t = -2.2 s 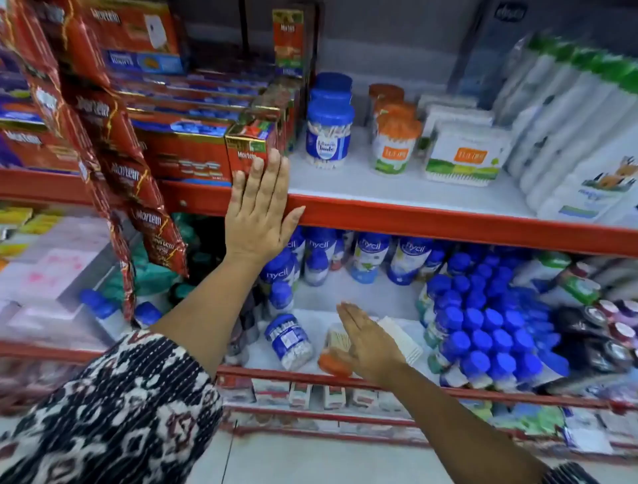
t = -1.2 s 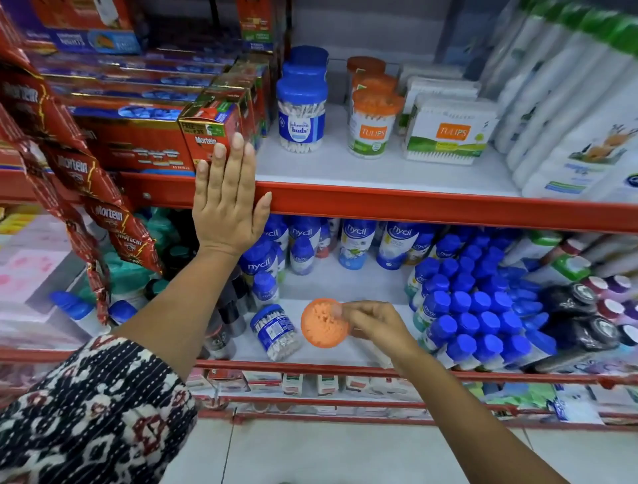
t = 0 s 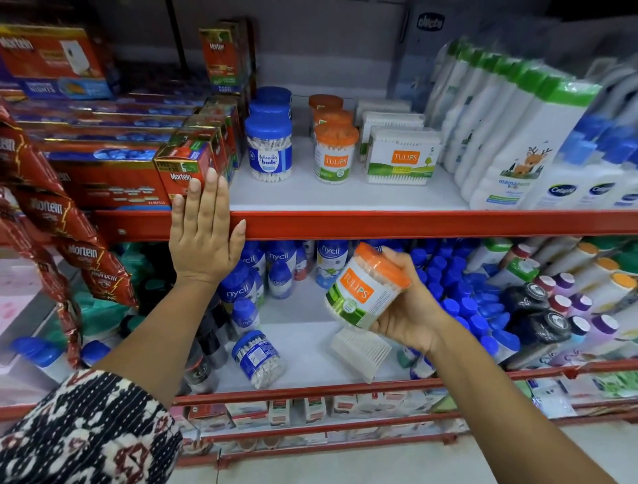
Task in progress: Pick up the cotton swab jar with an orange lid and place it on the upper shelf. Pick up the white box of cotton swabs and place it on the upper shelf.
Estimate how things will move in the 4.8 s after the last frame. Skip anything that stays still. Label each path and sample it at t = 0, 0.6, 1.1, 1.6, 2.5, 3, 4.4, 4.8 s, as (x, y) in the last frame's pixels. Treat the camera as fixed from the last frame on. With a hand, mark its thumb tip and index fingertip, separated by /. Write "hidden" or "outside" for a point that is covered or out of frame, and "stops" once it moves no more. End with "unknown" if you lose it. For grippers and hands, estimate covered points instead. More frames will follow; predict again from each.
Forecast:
orange-lid cotton swab jar: (366, 286) (343, 169) (342, 175) stops
white box of cotton swabs: (360, 350) (360, 350) (360, 350) (360, 350) (362, 324) (403, 323) (419, 171) (419, 177)
right hand: (383, 258)/(345, 280) (356, 135)/(351, 167) (361, 140)/(359, 175) (354, 311)/(357, 289) (364, 316)/(374, 304) (399, 309)/(353, 321) (440, 140)/(454, 167) (440, 156)/(473, 148)

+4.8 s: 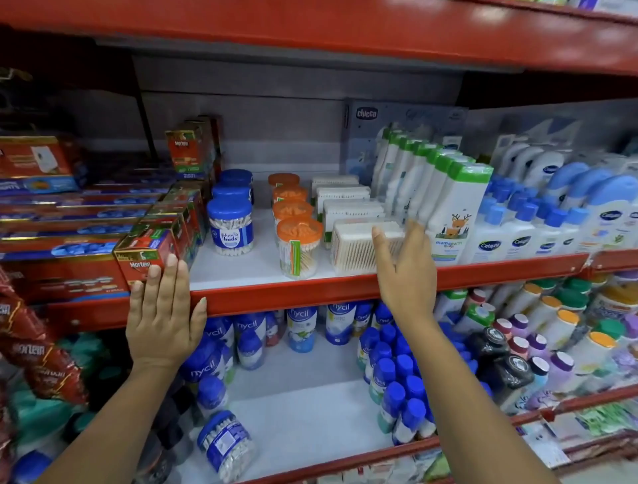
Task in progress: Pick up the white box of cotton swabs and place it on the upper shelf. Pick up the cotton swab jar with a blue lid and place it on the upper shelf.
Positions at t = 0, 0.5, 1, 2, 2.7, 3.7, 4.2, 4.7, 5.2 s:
blue-lid cotton swab jar: (227, 446) (227, 446) (219, 443) (327, 394) (268, 260) (218, 253) stops
right hand: (379, 230)/(407, 219) (266, 407)/(284, 369) (205, 465)/(231, 423) (346, 384)/(297, 387) (271, 274)/(281, 220) (190, 252)/(230, 205) (199, 254)/(214, 220) (191, 255)/(203, 211) (208, 249)/(196, 207)

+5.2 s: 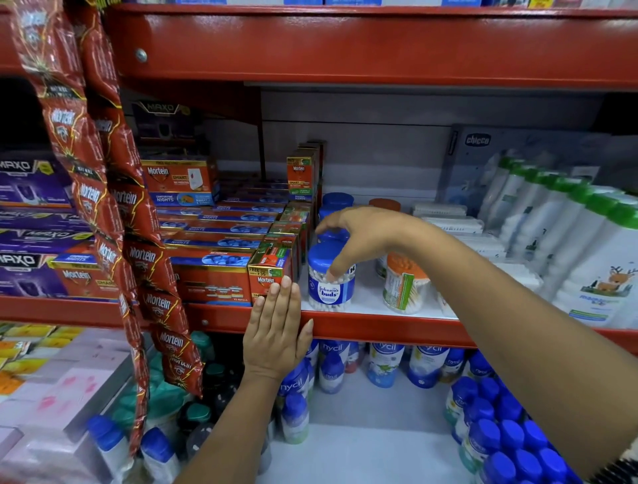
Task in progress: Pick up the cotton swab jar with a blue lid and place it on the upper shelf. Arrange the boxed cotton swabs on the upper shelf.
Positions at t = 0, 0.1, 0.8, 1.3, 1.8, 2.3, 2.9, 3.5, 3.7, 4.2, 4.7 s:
orange-lid cotton swab jar: (406, 282) (406, 282) (411, 279) (406, 284) (405, 285) (422, 284) stops
white box of cotton swabs: (513, 279) (513, 279) (513, 279) (513, 279) (513, 279) (513, 279) (527, 296) (566, 286) (560, 287) (575, 278) (567, 277)
left hand: (307, 316)/(291, 281) (307, 315)/(290, 280) (308, 315)/(291, 281) (307, 315)/(291, 282) (307, 315)/(290, 280) (348, 320)/(336, 283) (485, 269)/(470, 302) (501, 304)/(480, 269) (494, 304)/(475, 268) (512, 265)/(511, 231) (534, 240)/(536, 214)
right hand: (328, 272)/(315, 229) (338, 254)/(342, 220) (394, 276)/(392, 245) (392, 277)/(389, 239) (394, 283)/(388, 246) (470, 264)/(481, 241) (523, 279)/(534, 261) (560, 304)/(587, 268) (550, 302)/(582, 265) (558, 294)/(577, 269) (548, 272)/(545, 223)

